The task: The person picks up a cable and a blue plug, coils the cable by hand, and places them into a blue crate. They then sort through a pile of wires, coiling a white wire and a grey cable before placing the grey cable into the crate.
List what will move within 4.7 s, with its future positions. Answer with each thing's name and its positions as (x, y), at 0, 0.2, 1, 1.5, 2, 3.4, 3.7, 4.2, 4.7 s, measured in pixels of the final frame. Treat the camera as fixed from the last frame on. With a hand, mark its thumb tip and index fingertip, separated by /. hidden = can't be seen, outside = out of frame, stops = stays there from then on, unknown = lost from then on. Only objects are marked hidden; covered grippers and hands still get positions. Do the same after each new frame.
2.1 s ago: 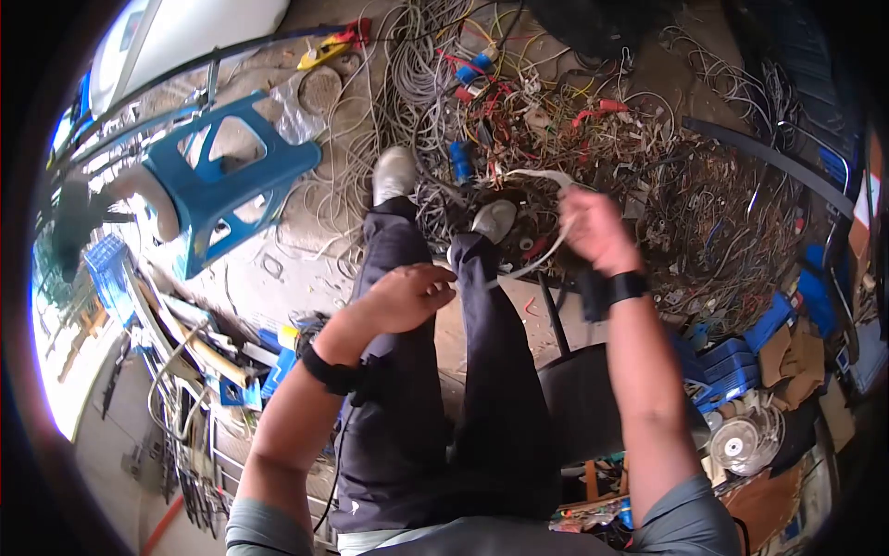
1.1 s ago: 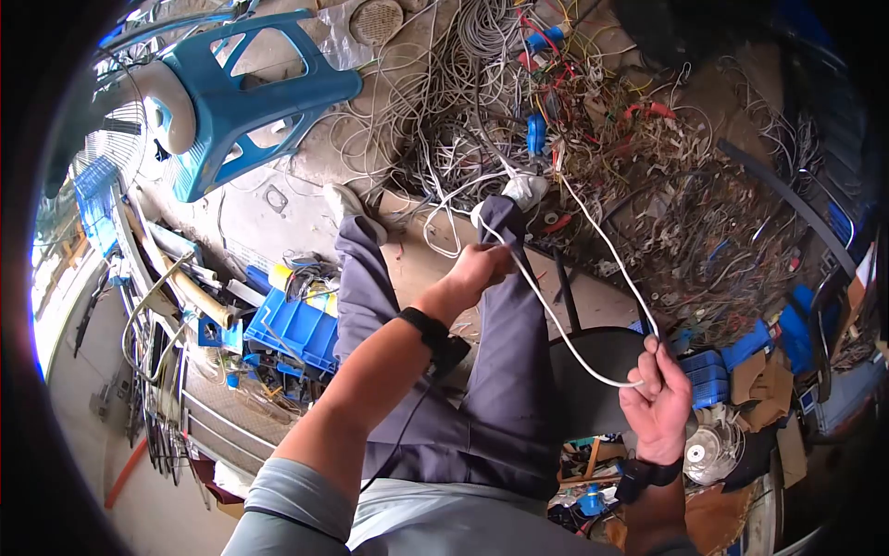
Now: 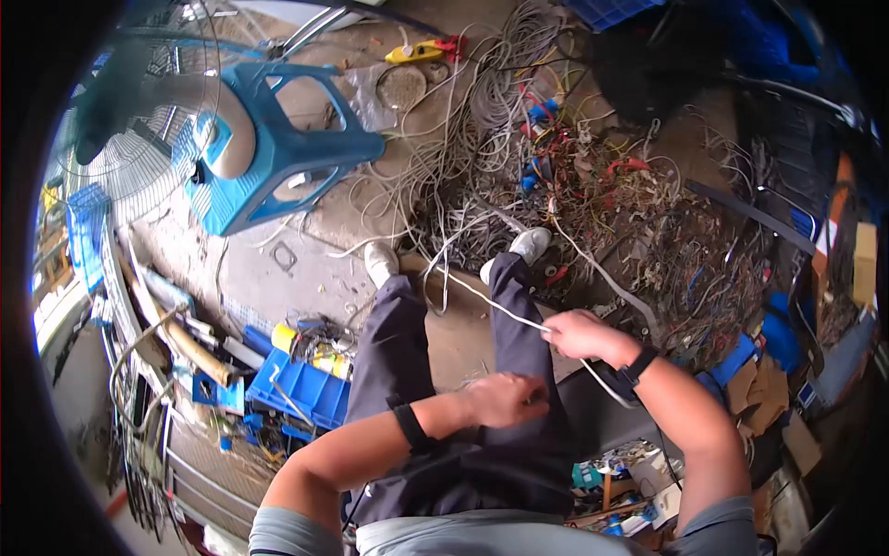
white wire: (550, 331) (551, 390) (463, 278) (454, 253) (453, 248) (530, 282) stops
blue plug with dark cable: (529, 179) (529, 179) (529, 179) (529, 179) (529, 179) (533, 202) (529, 211) (512, 213) (474, 226)
left hand: (542, 408)/(537, 397) (468, 372)/(467, 357) (459, 277)/(453, 267) (474, 239)/(467, 228) (455, 239)/(451, 232) (510, 253)/(515, 248) (505, 248)/(509, 241) (500, 254)/(497, 247) (476, 261)/(473, 256)
right hand: (542, 338)/(550, 344) (563, 397)/(565, 397) (478, 279)/(476, 269) (527, 219)/(531, 214) (556, 230)/(552, 214) (527, 259)/(527, 256) (501, 281)/(503, 270) (489, 287)/(489, 281) (525, 270)/(527, 267)

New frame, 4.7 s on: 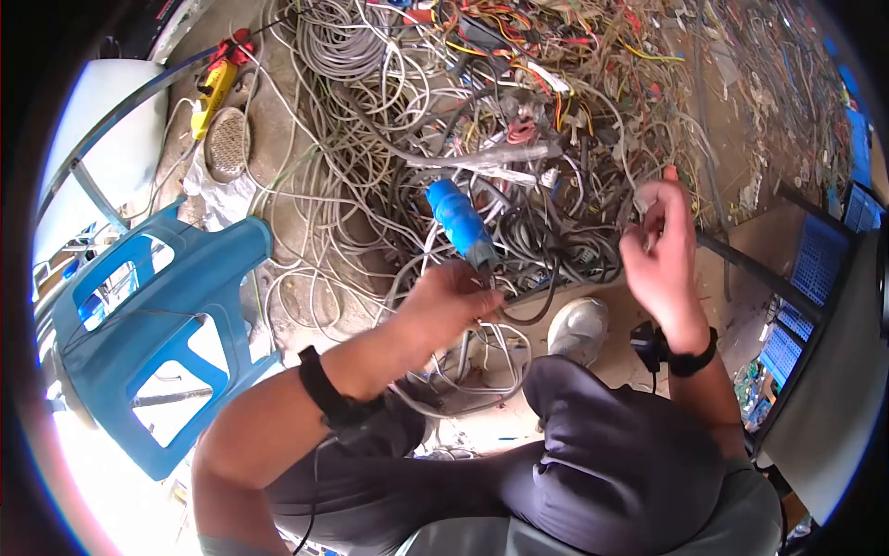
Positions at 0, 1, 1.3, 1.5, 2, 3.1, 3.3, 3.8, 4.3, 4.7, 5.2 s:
blue plug with dark cable: (460, 221) (512, 178) (515, 178) (516, 178) (593, 184) (619, 159) (517, 203) (292, 254) (308, 268) (319, 261) (311, 266)
left hand: (500, 291)/(494, 281) (510, 209)/(511, 228) (525, 219)/(525, 231) (517, 213)/(514, 220) (483, 173)/(469, 181) (539, 196)/(547, 171) (510, 235)/(531, 234) (336, 301)/(350, 268) (347, 308)/(356, 282) (354, 300)/(356, 280) (345, 305)/(350, 281)
right hand: (619, 230)/(619, 219) (538, 223)/(538, 213) (535, 210)/(528, 215) (537, 220)/(529, 208) (656, 222)/(651, 198) (669, 222)/(647, 159) (530, 319)/(538, 257) (627, 189)/(633, 188) (552, 181)/(555, 190) (550, 224)/(547, 207) (555, 243)/(558, 218)

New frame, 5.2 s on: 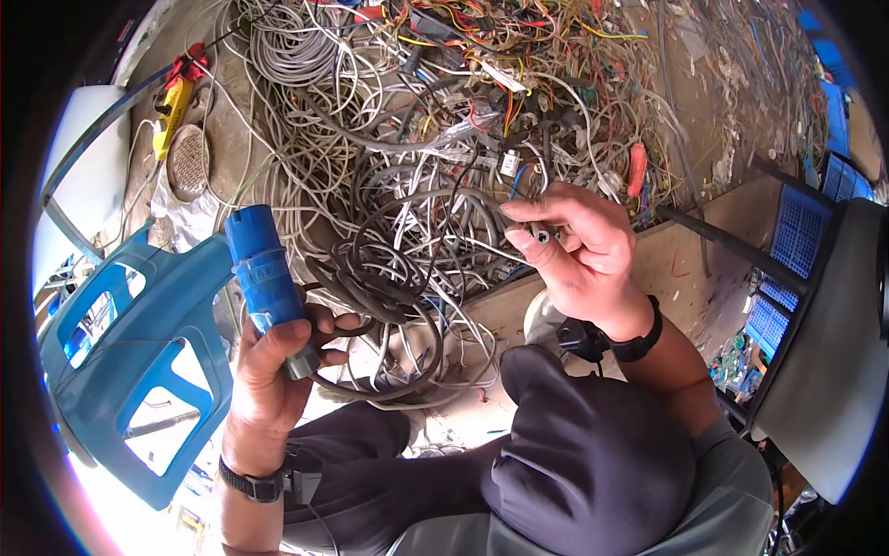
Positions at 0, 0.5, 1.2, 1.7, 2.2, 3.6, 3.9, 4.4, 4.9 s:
blue plug with dark cable: (268, 282) (165, 300) (77, 314) (151, 310) (214, 287) (107, 385) hidden hidden hidden
left hand: (301, 321)/(307, 294) (178, 364)/(205, 302) (84, 347)/(93, 298) (150, 362)/(176, 294) (238, 345)/(263, 274) (126, 491)/(108, 381) unknown
right hand: (509, 237)/(511, 211) (517, 205)/(519, 166) (505, 312)/(513, 309) (333, 382)/(280, 285) (365, 338)/(311, 295) (317, 386)/(311, 324) unknown

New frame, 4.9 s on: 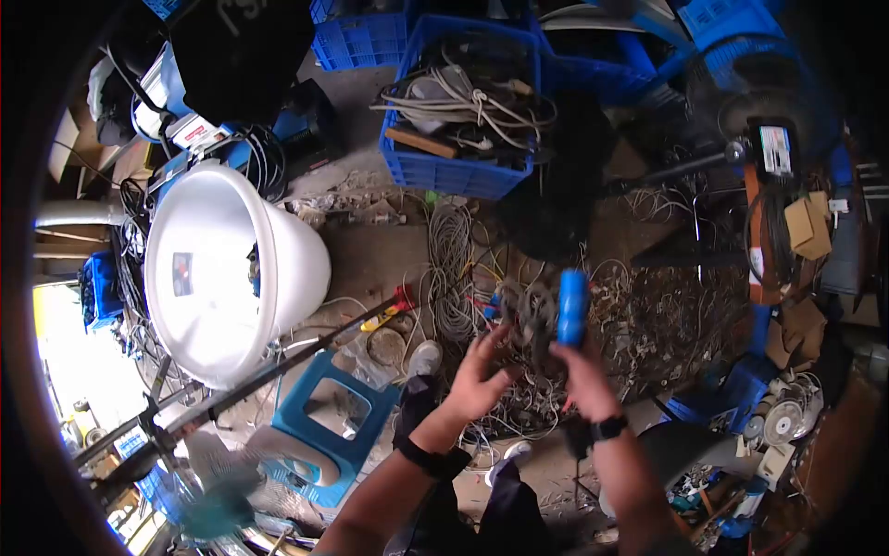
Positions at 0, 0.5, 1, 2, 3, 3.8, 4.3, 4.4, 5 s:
blue plug with dark cable: (571, 309) (441, 51) hidden hidden hidden hidden hidden hidden hidden
thick grey cable: hidden hidden hidden (508, 417) (527, 480) (552, 526) outside outside outside
left hand: (514, 374)/(503, 332) (401, 353)/(399, 344) (419, 382)/(415, 374) (483, 466)/(481, 461) (471, 474)/(471, 470) (537, 495)/(530, 495) (618, 535)/(621, 543) (648, 555)/outside outside
right hand: (552, 344)/(567, 317) (497, 107)/(507, 92) (523, 424)/(525, 420) (502, 421)/(506, 416) (516, 489)/(525, 493) outside unknown

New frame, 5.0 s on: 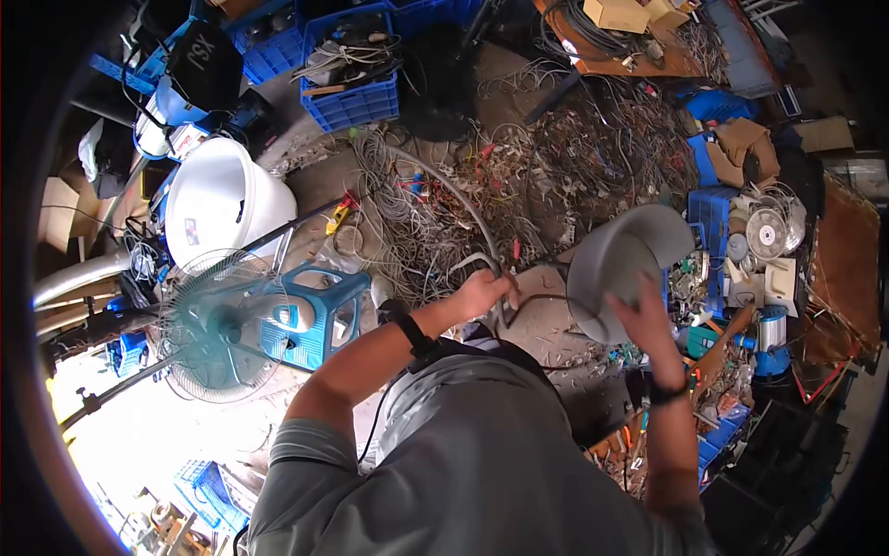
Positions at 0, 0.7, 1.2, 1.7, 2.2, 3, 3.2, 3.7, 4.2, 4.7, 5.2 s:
thick grey cable: (497, 271) (491, 249) (602, 211) (536, 310) (599, 361) (275, 310) (615, 175) (560, 232) (627, 326) (362, 203) (509, 242)
left hand: (509, 284)/(514, 301) (481, 275)/(476, 288) (452, 240)/(437, 223) (545, 316)/(524, 339) (646, 393)/(645, 338) unknown
right hand: (607, 304)/(629, 271) (487, 214)/(500, 223) (824, 171)/(784, 191) (553, 308)/(553, 294) (564, 370)/(574, 331) (509, 269)/(501, 275) (661, 182)/(641, 213) (559, 281)/(569, 273) (573, 322)/(578, 267) (517, 272)/(517, 277) (526, 246)/(516, 241)

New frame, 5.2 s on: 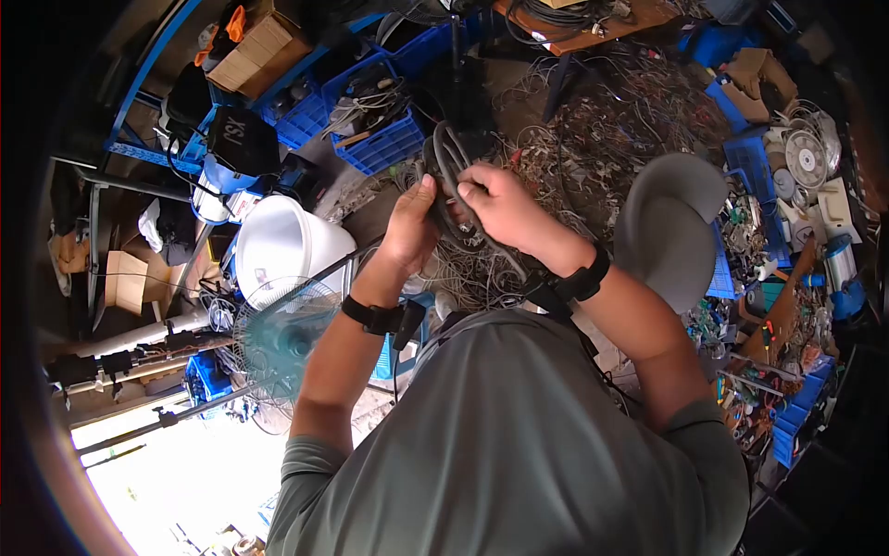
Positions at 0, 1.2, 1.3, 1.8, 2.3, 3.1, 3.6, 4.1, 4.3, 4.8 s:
thick grey cable: (450, 188) (324, 196) (281, 181) (278, 162) (399, 231) (417, 282) (501, 251) (500, 204) (503, 200) (346, 151)
left hand: (426, 175)/(451, 185) (221, 166)/(233, 179) (168, 160)/(170, 172) (190, 132)/(196, 136) (363, 189)/(381, 207) (412, 234)/(431, 242) (473, 217)/(490, 218) (446, 171)/(471, 168) (419, 135)/(457, 129) (273, 88)/(305, 70)
right hand: (462, 186)/(456, 186) (492, 250)/(502, 252) (510, 206)/(524, 218) unknown

